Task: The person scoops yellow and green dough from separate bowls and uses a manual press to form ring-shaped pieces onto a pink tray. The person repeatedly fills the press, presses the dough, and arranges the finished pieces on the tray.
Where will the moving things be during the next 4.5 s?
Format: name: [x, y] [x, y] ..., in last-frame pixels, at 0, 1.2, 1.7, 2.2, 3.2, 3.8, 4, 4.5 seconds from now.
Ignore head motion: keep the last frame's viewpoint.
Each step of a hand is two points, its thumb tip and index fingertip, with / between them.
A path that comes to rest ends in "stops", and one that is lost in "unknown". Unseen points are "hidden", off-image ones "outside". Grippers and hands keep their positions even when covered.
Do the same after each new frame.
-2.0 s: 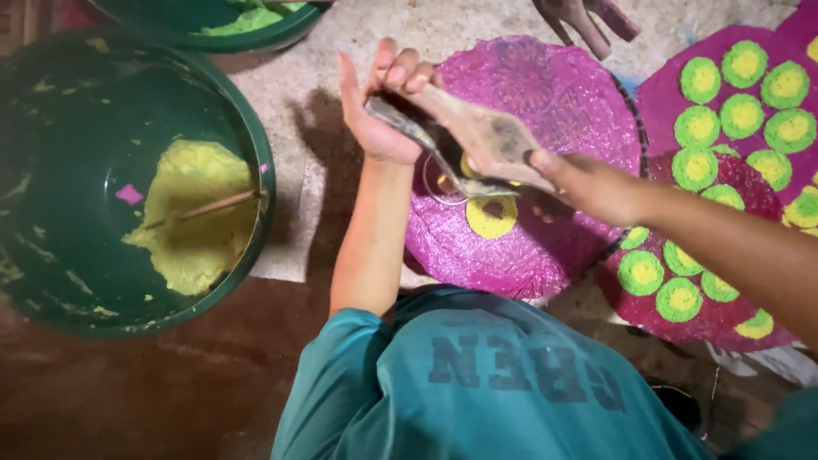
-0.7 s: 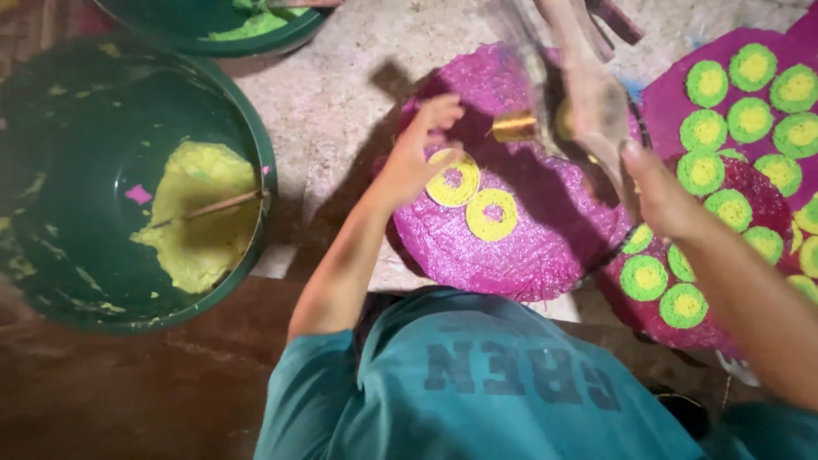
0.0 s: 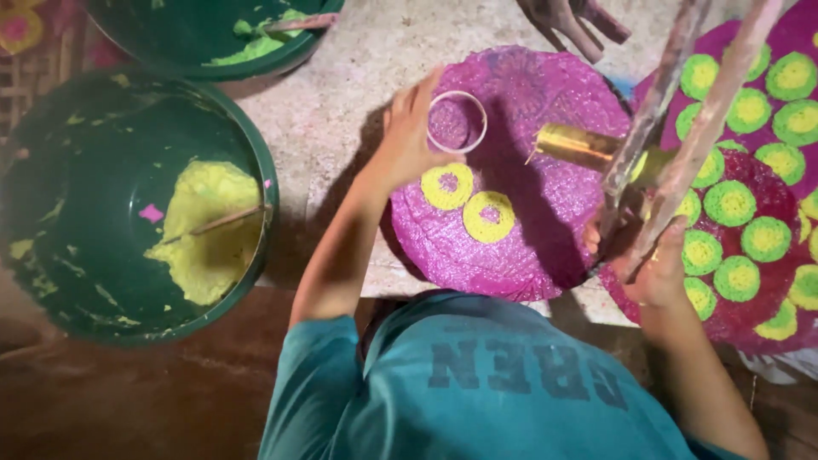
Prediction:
wooden dough press with brass nozzle: [649, 160] [486, 161] [456, 150] [453, 134] [576, 122] [521, 190] [426, 289] outside
thin white ring mold: [456, 123] hidden [445, 173] [445, 173] [457, 171] [459, 103] stops
left hand: [451, 167]/[430, 84] [406, 80]/[430, 59] [362, 86]/[378, 102] [369, 69]/[381, 88] [462, 207]/[453, 133] [493, 223]/[492, 193] [503, 292]/[506, 289] [170, 431]/[190, 383]
right hand: [691, 225]/[604, 210] [552, 174]/[535, 206] [499, 151]/[508, 183] [494, 139]/[505, 147] [623, 173]/[579, 191] [552, 250]/[557, 233] [477, 315]/[468, 252] outside/[203, 444]

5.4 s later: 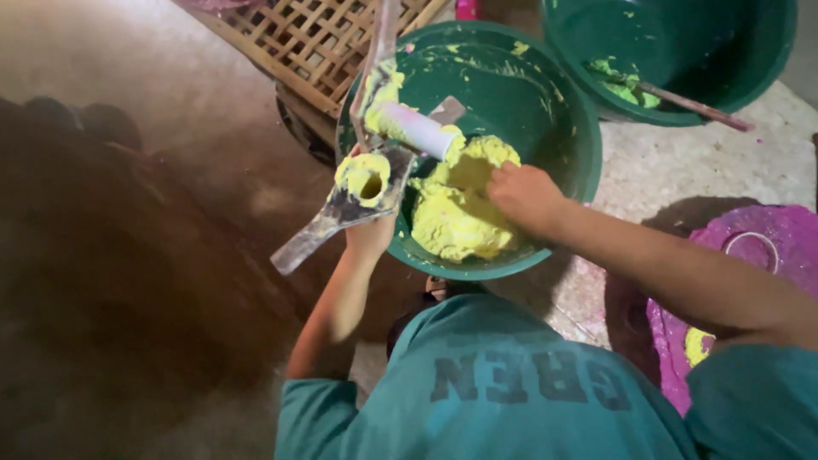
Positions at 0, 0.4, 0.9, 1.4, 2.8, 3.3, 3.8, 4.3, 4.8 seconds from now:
wooden dough press with brass nozzle: [377, 160] [377, 162] [460, 184] [500, 190] [526, 190] [536, 189] [504, 148] [512, 141] [660, 228]
wooden spatula with yellow dough: hidden hidden [575, 219] [580, 232] hidden hidden [549, 212] [556, 223] [565, 234]
left hand: [397, 180]/[383, 153] [402, 177]/[384, 148] [473, 200]/[463, 146] [507, 224]/[516, 165] [527, 229]/[549, 169] [532, 225]/[562, 160] [515, 152]/[506, 100] [519, 159]/[510, 111] [583, 282]/[591, 265]
right hand: [493, 204]/[497, 194] [498, 228]/[471, 214] [645, 247]/[605, 216] [690, 280]/[677, 257] [609, 248]/[607, 237] [595, 250]/[590, 231] [561, 245]/[564, 210] [572, 248]/[568, 220] [807, 318]/[752, 205]

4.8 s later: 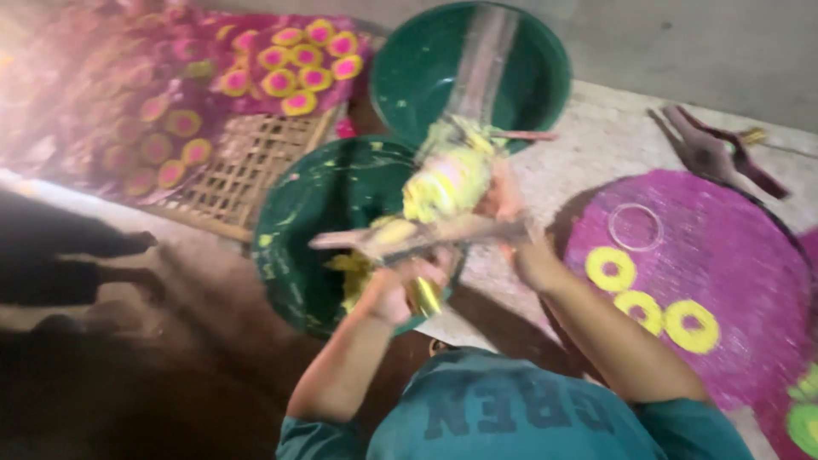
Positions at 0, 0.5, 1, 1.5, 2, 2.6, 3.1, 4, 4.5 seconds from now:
wooden dough press with brass nozzle: [441, 211] [625, 342] [723, 325] outside [794, 314] [701, 269] [669, 254] [770, 273] outside
thin white ring mold: [635, 229] [635, 229] [635, 229] [635, 229] [624, 262] [634, 265] [634, 265] [634, 265] [657, 237]
round pink tray: [684, 287] [684, 287] [684, 287] [672, 282] [721, 263] stops
left hand: [432, 276]/[438, 261] [623, 342]/[627, 318] [667, 317]/[706, 281] [570, 255]/[551, 217] [599, 288]/[618, 271] [604, 159]/[642, 170] [587, 173]/[605, 184] [637, 239]/[632, 203] [627, 278]/[649, 213]
right hand: [529, 224]/[479, 167] [682, 384]/[704, 324] [758, 420]/[695, 379] [746, 415]/[748, 377] [763, 388]/[734, 351] [778, 303]/[729, 326] [721, 282]/[716, 324] outside/[786, 343] outside/[803, 329]

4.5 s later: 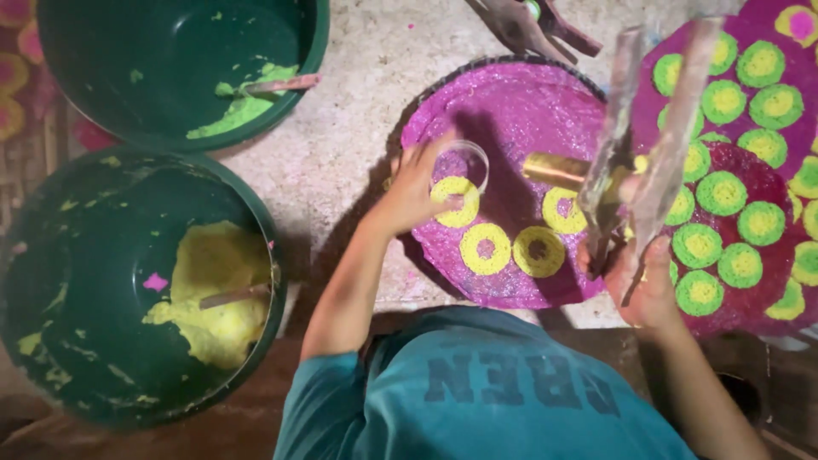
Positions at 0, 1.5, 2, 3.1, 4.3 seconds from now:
wooden dough press with brass nozzle: [626, 179] [494, 192] [463, 169] [600, 137] [641, 199]
thin white ring mold: [459, 169] [442, 194] [442, 194] [455, 190] hidden
left hand: [457, 210]/[451, 134] [374, 105]/[417, 110] [359, 113]/[383, 131] [477, 200]/[467, 155] [160, 261]/[151, 247]
right hand: [672, 238]/[601, 210] [545, 199]/[534, 242] [510, 174]/[528, 206] [653, 181]/[615, 193] [689, 259]/[639, 234]

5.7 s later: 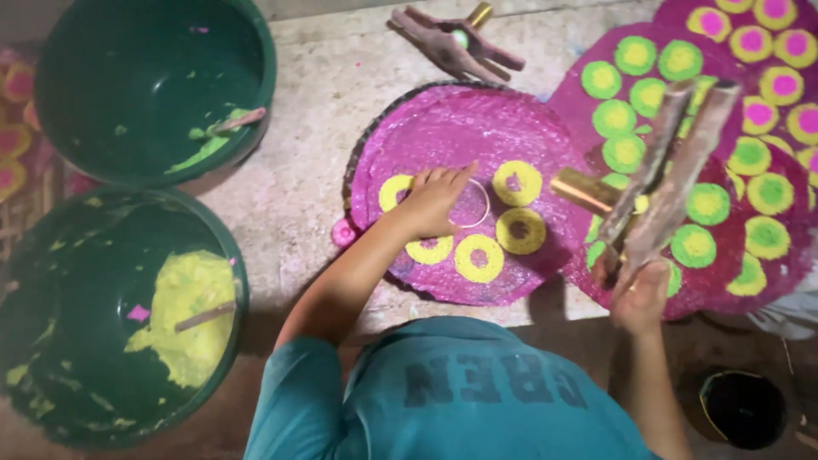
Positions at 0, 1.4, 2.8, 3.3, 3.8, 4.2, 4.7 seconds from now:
wooden dough press with brass nozzle: [639, 198] [59, 418] [65, 406] [101, 386] [81, 394] [88, 384] [1, 407]
thin white ring mold: [464, 203] [434, 225] stops
wooden spatula with yellow dough: [202, 317] hidden [173, 339] [125, 362] [109, 376] [108, 370] [151, 357]
left hand: [464, 241]/[476, 160] [111, 430]/[102, 397] [82, 401]/[18, 394] [142, 381]/[106, 358] [115, 392]/[57, 373] [118, 378]/[55, 363] [43, 377]/outside
right hand: [659, 273]/[615, 258] [75, 293]/outside [172, 342]/[161, 337] [162, 345]/[119, 341] [128, 361]/[113, 356] [129, 368]/[109, 363] [156, 364]/[126, 355]

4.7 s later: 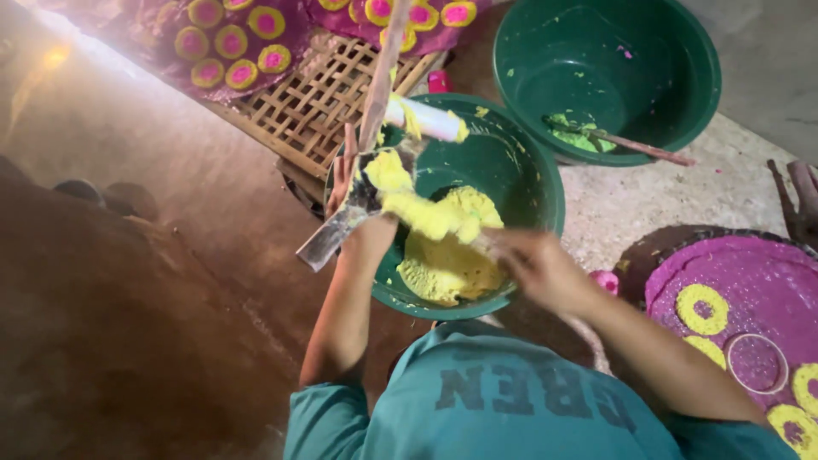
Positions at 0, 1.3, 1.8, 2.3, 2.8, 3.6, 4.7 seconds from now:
wooden dough press with brass nozzle: [377, 172] [475, 223] [628, 339] [810, 373] outside [795, 325] outside
left hand: [410, 178]/[390, 141] [466, 285]/[484, 253] [577, 326]/[592, 292] [789, 395]/outside [794, 242]/[816, 253] [754, 212]/[770, 231] [716, 376]/[787, 327]
right hand: [492, 248]/[479, 221] [560, 213]/[560, 132] [711, 385]/[727, 340] outside/[772, 430] outside/[808, 441] outside/[802, 406] outside

